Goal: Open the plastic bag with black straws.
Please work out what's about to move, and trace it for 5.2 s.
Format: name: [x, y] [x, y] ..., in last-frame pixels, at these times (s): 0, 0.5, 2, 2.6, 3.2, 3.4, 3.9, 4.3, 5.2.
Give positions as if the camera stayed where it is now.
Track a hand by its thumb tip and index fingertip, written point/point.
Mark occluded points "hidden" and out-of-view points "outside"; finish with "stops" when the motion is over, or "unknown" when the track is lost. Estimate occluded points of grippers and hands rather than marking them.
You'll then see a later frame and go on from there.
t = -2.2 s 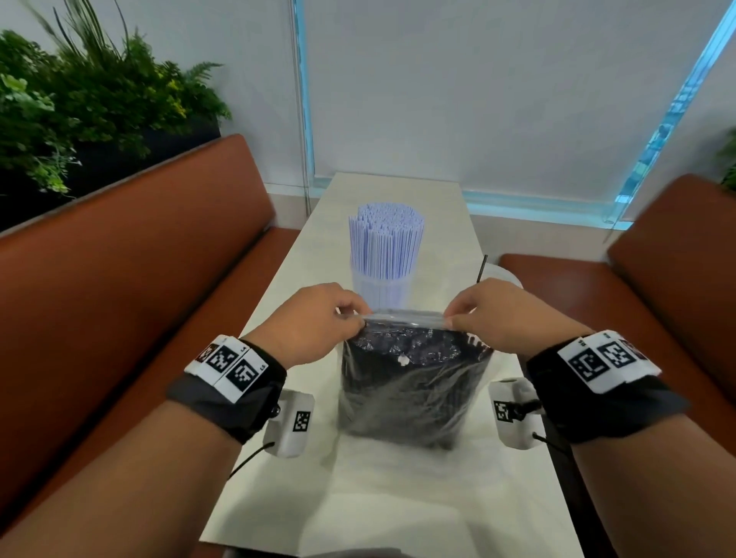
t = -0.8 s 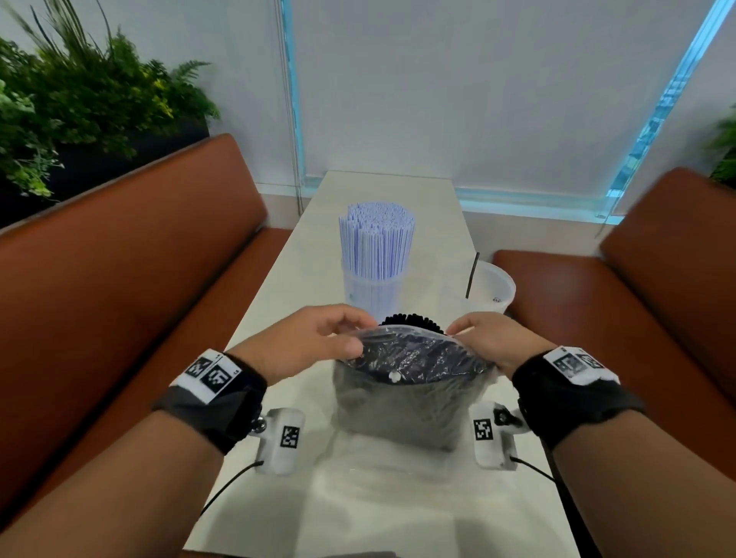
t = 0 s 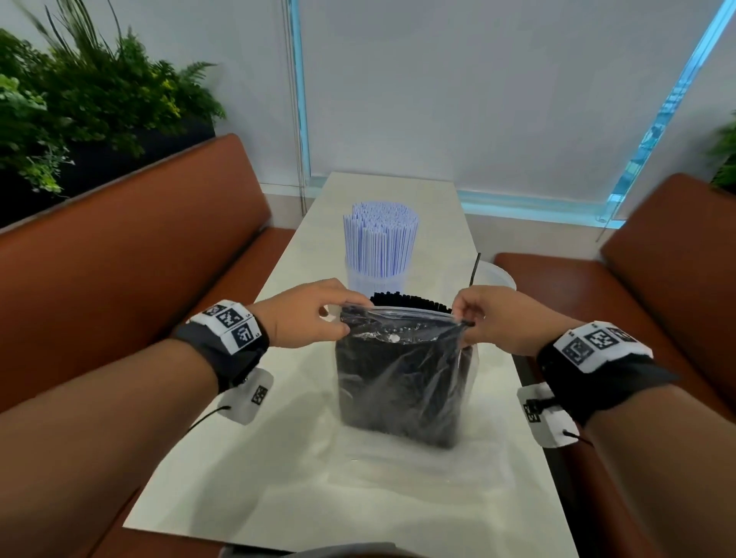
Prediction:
clear plastic bag of black straws: [403, 377] [402, 377] [405, 405] [406, 412] [444, 404] [435, 432] [433, 430] [430, 429] [428, 425]
left hand: [348, 328]/[372, 306] [360, 317]/[356, 311] [386, 368]/[364, 363] [366, 412]/[381, 396] [414, 425]/[418, 410] [406, 396]/[401, 394] [406, 422]/[399, 370] [402, 422]/[395, 365] [395, 388]/[399, 371]
right hand: [461, 344]/[459, 324] [460, 325]/[468, 329] [416, 372]/[436, 372] [419, 440]/[437, 398] [445, 340]/[426, 345] [404, 392]/[423, 380] [441, 388]/[425, 364] [424, 380]/[420, 355] [421, 361]/[407, 362]

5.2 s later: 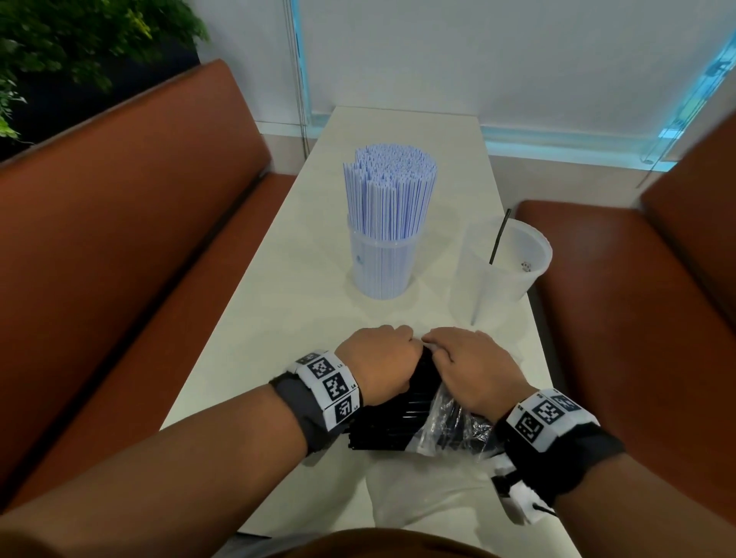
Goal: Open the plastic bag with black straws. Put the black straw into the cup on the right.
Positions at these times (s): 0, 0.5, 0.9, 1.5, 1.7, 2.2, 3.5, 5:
clear plastic bag of black straws: [440, 416] [433, 412] [438, 398] [438, 398] [438, 398] [438, 398] [438, 398] [429, 415]
translucent plastic cup: [500, 270] [500, 270] [500, 270] [500, 270] [500, 270] [500, 270] [457, 279] [412, 291]
bunch of black straws: hidden [340, 343] [366, 314] [387, 219] [399, 220] [401, 218] [366, 183] [423, 259]
left hand: [403, 370]/[408, 350] [325, 339]/[325, 327] [358, 320]/[360, 308] [414, 192]/[412, 184] [412, 182]/[404, 178] [423, 214]/[419, 214] [370, 109]/[362, 134] [328, 326]/[328, 336]
right hand: [434, 342]/[418, 340] [437, 343]/[432, 359] [435, 270]/[409, 286] [470, 260]/[425, 277] [464, 258]/[410, 269] [394, 305]/[398, 291] [461, 288]/[467, 296] [419, 362]/[437, 368]

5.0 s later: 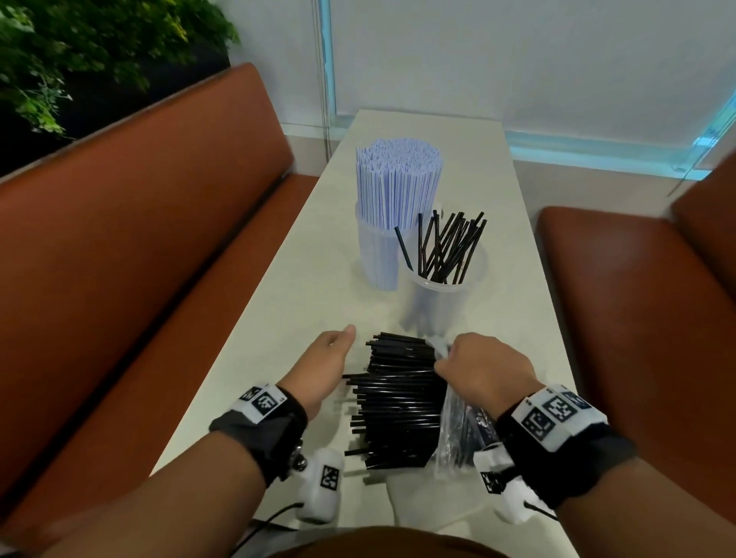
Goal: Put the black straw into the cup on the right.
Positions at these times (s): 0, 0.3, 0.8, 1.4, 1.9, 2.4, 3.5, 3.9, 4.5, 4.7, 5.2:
bunch of black straws: hidden hidden hidden [366, 346] [369, 329] [403, 264] [411, 251] [415, 194] [428, 228] [441, 245] hidden
left hand: [350, 322]/[349, 332] [404, 336]/[390, 307] [435, 377]/[437, 356] [350, 345]/[353, 335] [366, 337]/[365, 327] [418, 280]/[417, 278] [428, 202]/[423, 203] [423, 137]/[412, 147] [450, 209]/[440, 208] [464, 229]/[441, 192] [411, 340]/[411, 322]
right hand: [441, 361]/[459, 368] [444, 354]/[457, 359] [450, 347]/[453, 342] [456, 344]/[455, 343] [441, 289]/[417, 297] [496, 274]/[450, 287] [420, 320]/[434, 324] [440, 300]/[443, 295] [438, 291]/[449, 297] [437, 291]/[447, 296] [443, 291]/[443, 273]

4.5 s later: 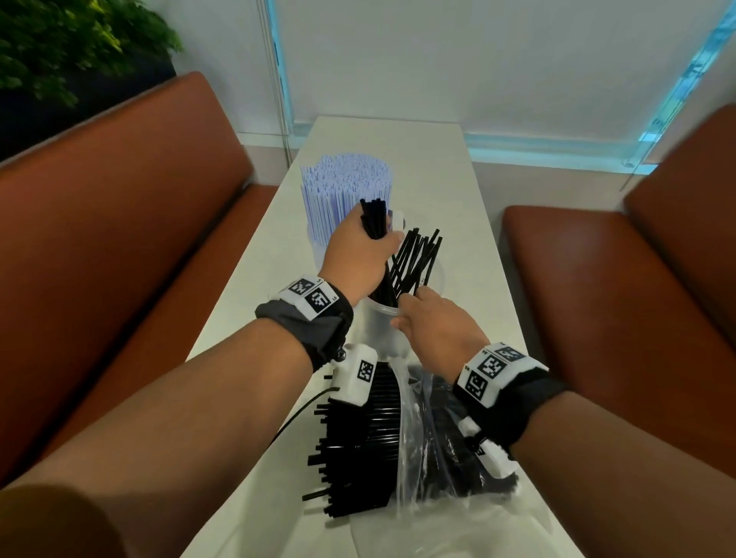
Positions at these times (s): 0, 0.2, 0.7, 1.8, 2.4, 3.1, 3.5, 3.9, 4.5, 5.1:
bunch of black straws: [378, 251] [395, 267] hidden hidden hidden hidden hidden hidden hidden hidden
bunch of black straws: hidden hidden hidden [389, 383] [288, 373] [241, 371] [271, 370] [321, 357] [294, 266] [347, 261]
left hand: [400, 230]/[389, 230] [416, 250]/[391, 211] [368, 372]/[368, 351] [367, 389]/[376, 370] [264, 379]/[273, 365] [216, 375]/[228, 369] [257, 374]/[267, 366] [316, 364]/[320, 350] [335, 256]/[320, 247] [377, 264]/[365, 249]
right hand: [395, 314]/[407, 320] [394, 314]/[406, 319] [398, 316]/[398, 297] [418, 369]/[413, 363] [410, 345]/[410, 354] [356, 367]/[352, 357] [352, 354]/[339, 354] [376, 310]/[355, 316] [425, 301]/[378, 323] [361, 341]/[372, 341]

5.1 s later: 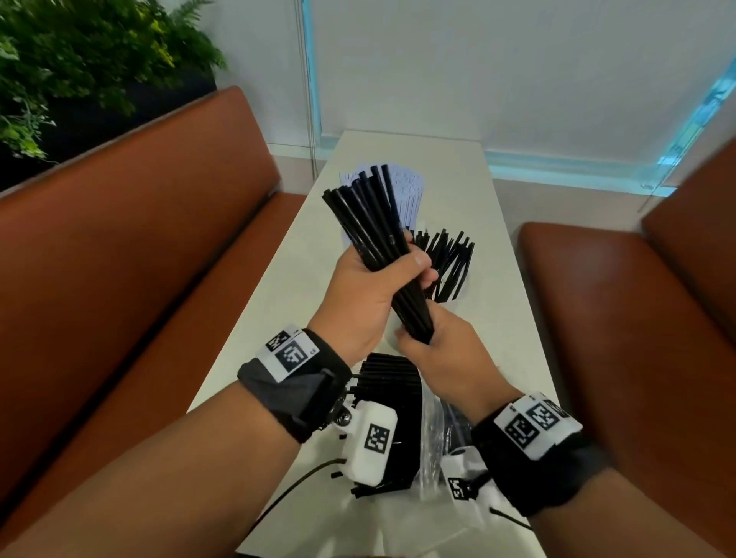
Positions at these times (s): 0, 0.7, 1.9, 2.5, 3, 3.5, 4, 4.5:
clear plastic bag of black straws: [437, 428] [437, 428] [434, 435] [447, 444] [446, 425] [439, 421] stops
bunch of black straws: [389, 255] [398, 230] hidden hidden hidden hidden hidden hidden
bunch of black straws: hidden hidden hidden hidden [378, 366] [361, 342] [386, 311] [384, 255]
left hand: [418, 257]/[408, 244] [414, 216]/[409, 216] [412, 415]/[411, 376] [421, 401]/[422, 382] [362, 370]/[376, 360] [341, 349]/[351, 338] [387, 322]/[391, 311] [405, 240]/[394, 230]
right hand: [396, 330]/[406, 330] [420, 315]/[430, 315] [412, 380]/[431, 373] [440, 379]/[434, 362] [451, 364]/[440, 356] [447, 293]/[428, 293] [462, 281]/[434, 292] [456, 289]/[408, 305]

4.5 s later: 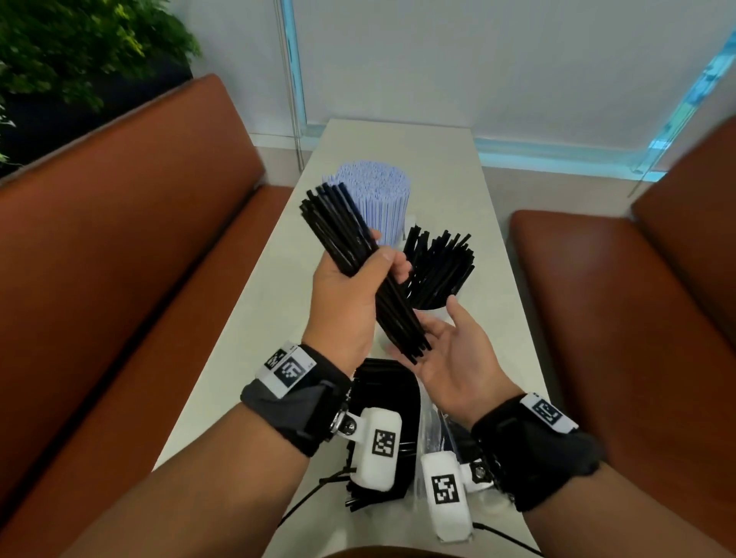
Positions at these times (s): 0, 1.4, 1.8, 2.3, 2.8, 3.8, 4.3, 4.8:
clear plastic bag of black straws: [432, 430] [432, 430] [432, 430] [433, 444] [441, 446] [434, 432] stops
bunch of black straws: [370, 269] [412, 248] hidden hidden hidden hidden hidden hidden
bunch of black straws: hidden hidden hidden hidden hidden [352, 355] [364, 277] [369, 254]
left hand: [392, 253]/[380, 243] [425, 252]/[420, 250] [417, 265]/[391, 228] [407, 415]/[407, 379] [422, 412]/[422, 387] [351, 364]/[358, 348] [392, 268]/[383, 270] [398, 245]/[388, 245]
right hand: [447, 297]/[398, 314] [414, 321]/[419, 318] [418, 327]/[417, 314] [423, 389]/[438, 388] [431, 379]/[435, 368] [412, 300]/[391, 318] [449, 289]/[410, 307] [378, 335]/[380, 311]

